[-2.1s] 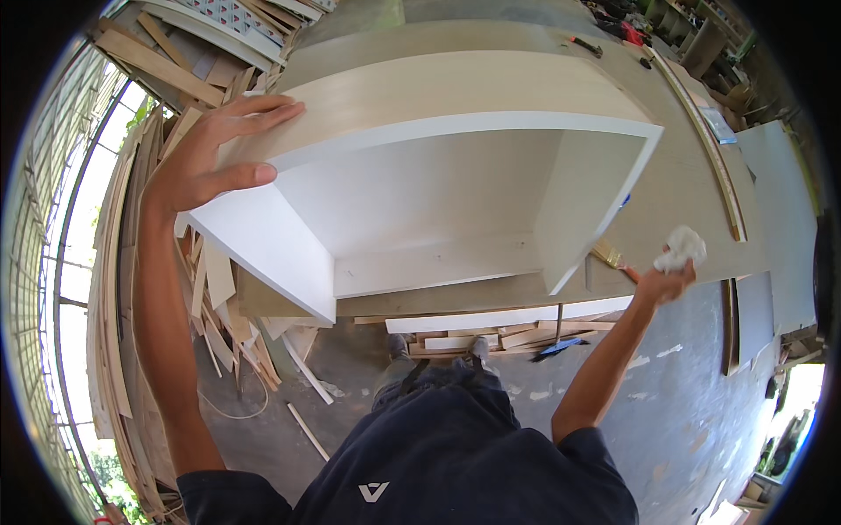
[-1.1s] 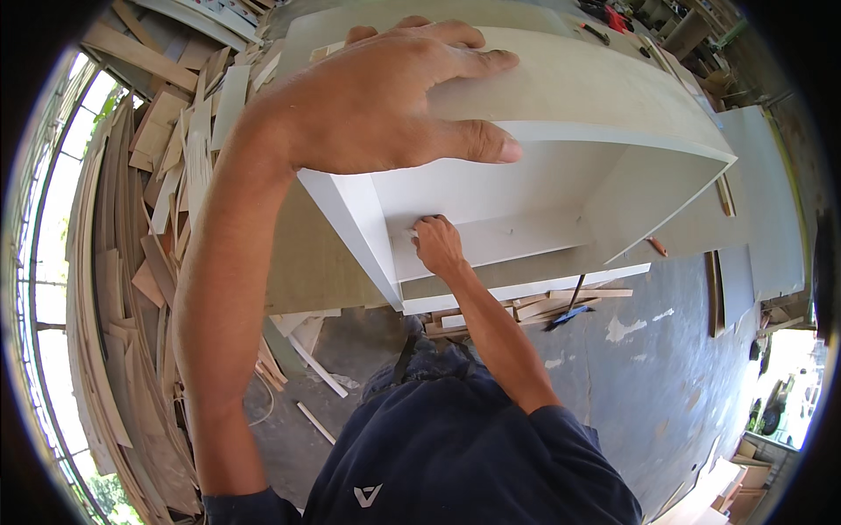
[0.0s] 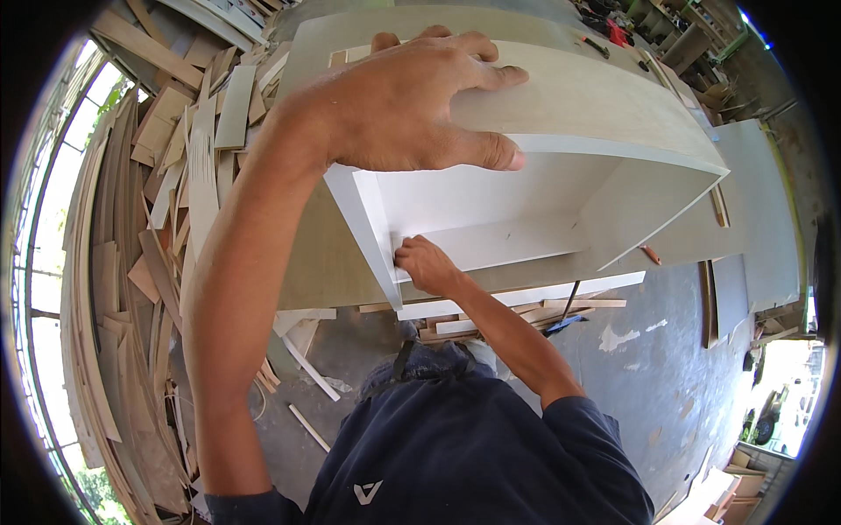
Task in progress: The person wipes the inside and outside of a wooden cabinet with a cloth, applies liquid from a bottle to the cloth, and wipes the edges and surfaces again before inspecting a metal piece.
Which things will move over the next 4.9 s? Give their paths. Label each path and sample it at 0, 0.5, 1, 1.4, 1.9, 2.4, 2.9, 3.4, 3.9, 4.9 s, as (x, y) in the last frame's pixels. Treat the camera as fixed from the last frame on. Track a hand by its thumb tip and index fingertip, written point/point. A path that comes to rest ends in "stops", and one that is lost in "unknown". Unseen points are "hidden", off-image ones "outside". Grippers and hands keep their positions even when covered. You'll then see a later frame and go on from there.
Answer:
white cloth: (398, 247) (485, 248) (480, 231) (470, 302) (468, 266) (445, 260) (489, 265) (553, 254) (484, 259) (514, 240)
left hand: (505, 162)/(510, 73) (506, 152)/(507, 68) (487, 145)/(504, 68) (494, 144)/(505, 65) (481, 148)/(492, 61) (470, 149)/(489, 66) (465, 156)/(481, 67) (470, 168)/(492, 72) (472, 141)/(486, 61) (467, 142)/(484, 63)
right hand: (410, 267)/(403, 267) (488, 242)/(481, 229) (479, 243)/(472, 233) (478, 300)/(464, 293) (477, 278)/(462, 261) (445, 281)/(433, 261) (495, 274)/(485, 256) (554, 266)/(548, 249) (482, 276)/(472, 262) (518, 238)/(517, 232)

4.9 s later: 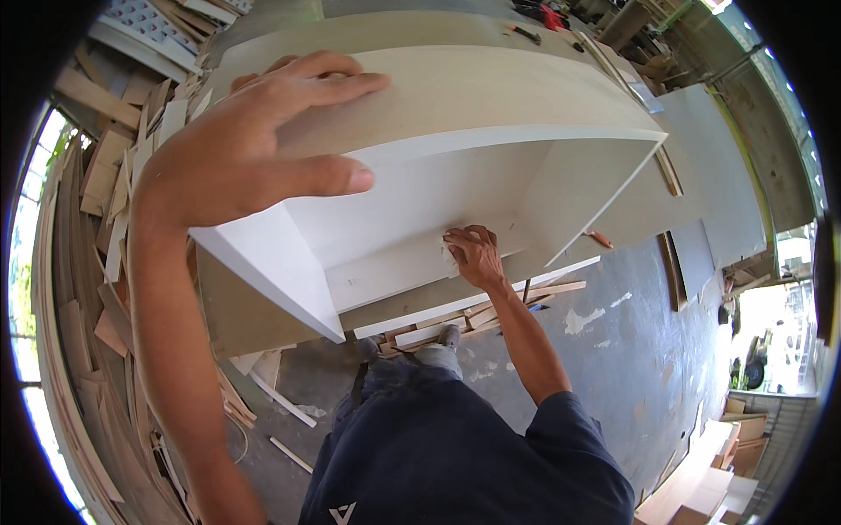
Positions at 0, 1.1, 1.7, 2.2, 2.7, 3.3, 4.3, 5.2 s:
white cloth: (452, 251) (520, 242) (523, 248) (452, 298) (453, 262) (439, 279) (446, 263) (418, 269)
left hand: (350, 188)/(368, 88) (350, 192)/(376, 93) (347, 191)/(377, 90) (337, 220)/(372, 105) (350, 220)/(382, 107) (354, 207)/(383, 101) (417, 244)/(398, 71) (408, 212)/(400, 67)
right hand: (456, 247)/(454, 242) (515, 242)/(522, 243) (527, 259)/(527, 244) (464, 295)/(455, 284) (463, 267)/(451, 252) (441, 282)/(435, 265) (439, 270)/(442, 259) (417, 277)/(411, 258)

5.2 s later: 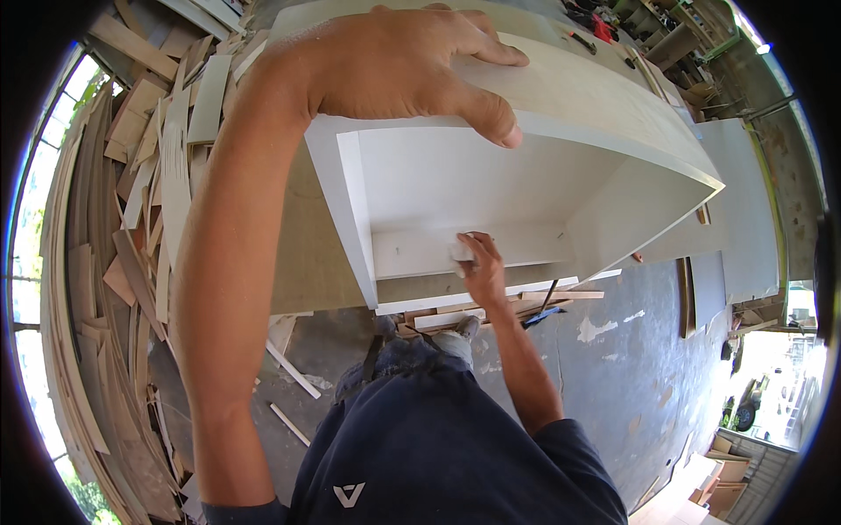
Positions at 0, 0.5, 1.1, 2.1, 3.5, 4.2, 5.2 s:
white cloth: (463, 252) (385, 236) (410, 255) (379, 256) (484, 251) (560, 258) (436, 256)
left hand: (552, 188)/(522, 52) (517, 122)/(496, 44) (497, 113)/(491, 45) (471, 103)/(487, 46) (400, 14)/outside (418, 6)/outside (435, 5)/outside
right hand: (460, 260)/(457, 239) (392, 247)/(385, 233) (407, 275)/(397, 265) (389, 287)/(376, 270) (479, 275)/(483, 252) (558, 250)/(560, 255) (454, 259)/(455, 259)

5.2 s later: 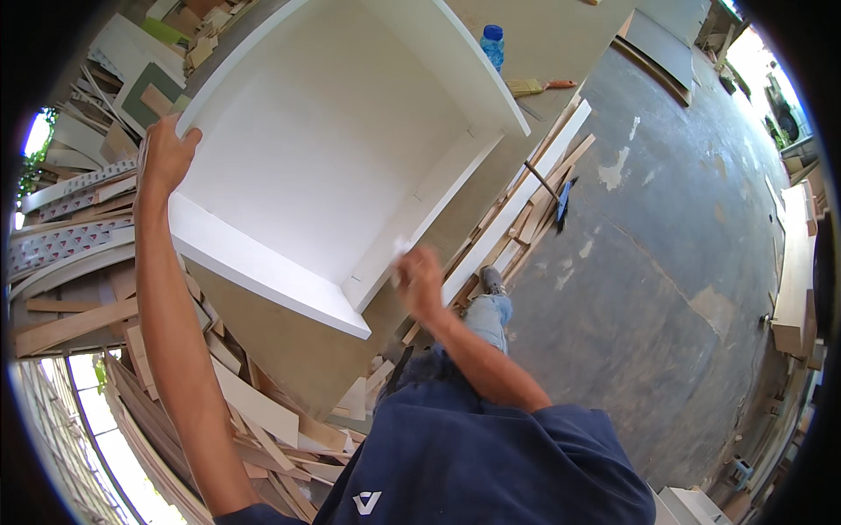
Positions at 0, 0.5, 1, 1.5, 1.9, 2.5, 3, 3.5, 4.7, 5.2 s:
white cloth: (402, 255) (397, 262) (371, 296) (375, 290) (370, 295) (367, 301) (379, 287) (366, 298) (421, 236) (412, 245)
right hand: (417, 242)/(417, 242) (391, 278)/(396, 270) (376, 307)/(377, 304) (374, 302)/(380, 297) (370, 305)/(377, 300) (367, 313)/(371, 306) (380, 297)/(384, 295) (371, 308)/(374, 306) (420, 241)/(423, 237) (415, 251)/(416, 247)

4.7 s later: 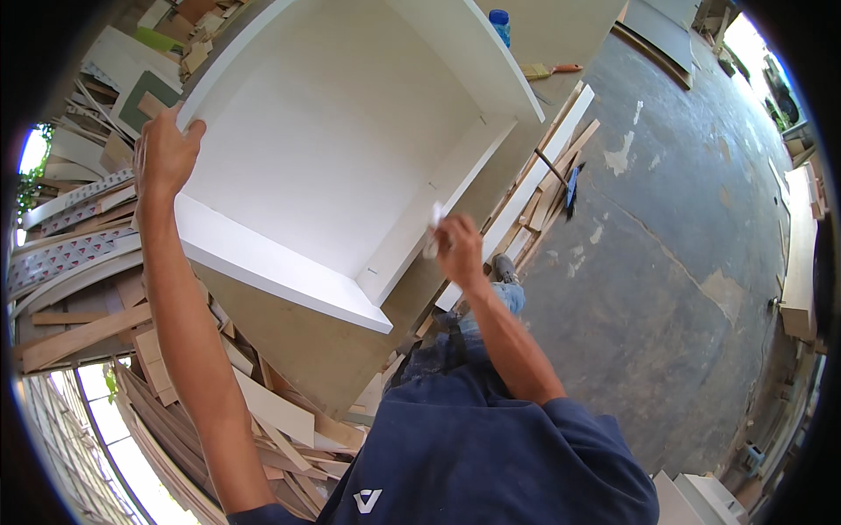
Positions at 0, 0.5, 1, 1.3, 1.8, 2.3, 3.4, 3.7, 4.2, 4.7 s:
white cloth: (435, 226) (426, 235) (434, 223) (430, 225) (427, 227) (429, 227) (437, 215) (430, 229) (454, 213) (498, 139)
right hand: (434, 231)/(437, 227) (430, 241)/(431, 237) (438, 233)/(440, 230) (433, 240)/(435, 237) (430, 241)/(435, 238) (436, 232)/(438, 227) (438, 231)/(437, 223) (433, 237)/(435, 231) (448, 224)/(452, 217) (501, 141)/(505, 133)

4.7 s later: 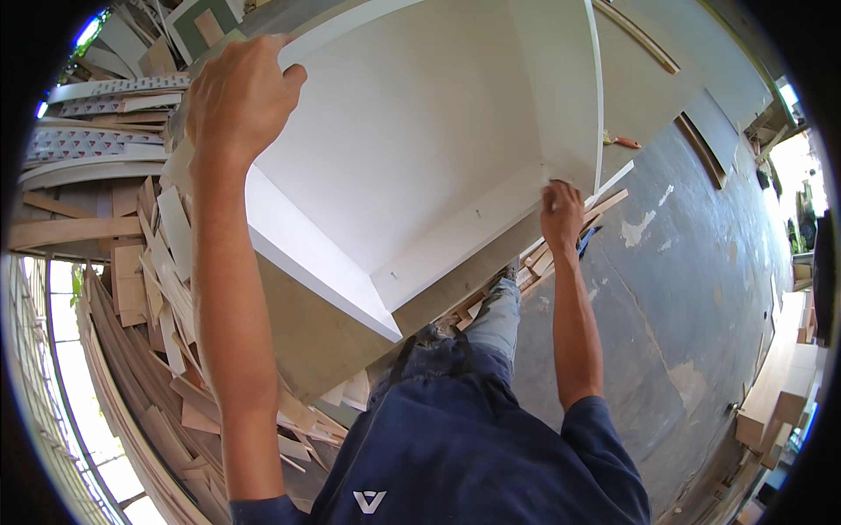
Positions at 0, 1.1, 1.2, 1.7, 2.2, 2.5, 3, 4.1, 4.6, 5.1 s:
white cloth: (548, 188) (389, 280) (416, 303) (464, 237) (493, 270) (460, 237) (487, 240) (449, 275) (466, 263) (449, 276)
left hand: (287, 64)/(279, 43) (319, 89)/(315, 51) (325, 93)/(321, 62) (304, 83)/(306, 78) (310, 88)/(309, 53) (304, 78)/(301, 46) (295, 75)/(288, 47) (287, 69)/(273, 45) stops
right hand: (550, 190)/(556, 184) (408, 294)/(401, 298) (432, 301)/(422, 307) (431, 243)/(418, 238) (505, 260)/(504, 261) (442, 256)/(434, 247) (482, 240)/(494, 238) (453, 257)/(459, 260) (457, 252)/(461, 255) (454, 255)/(457, 261)

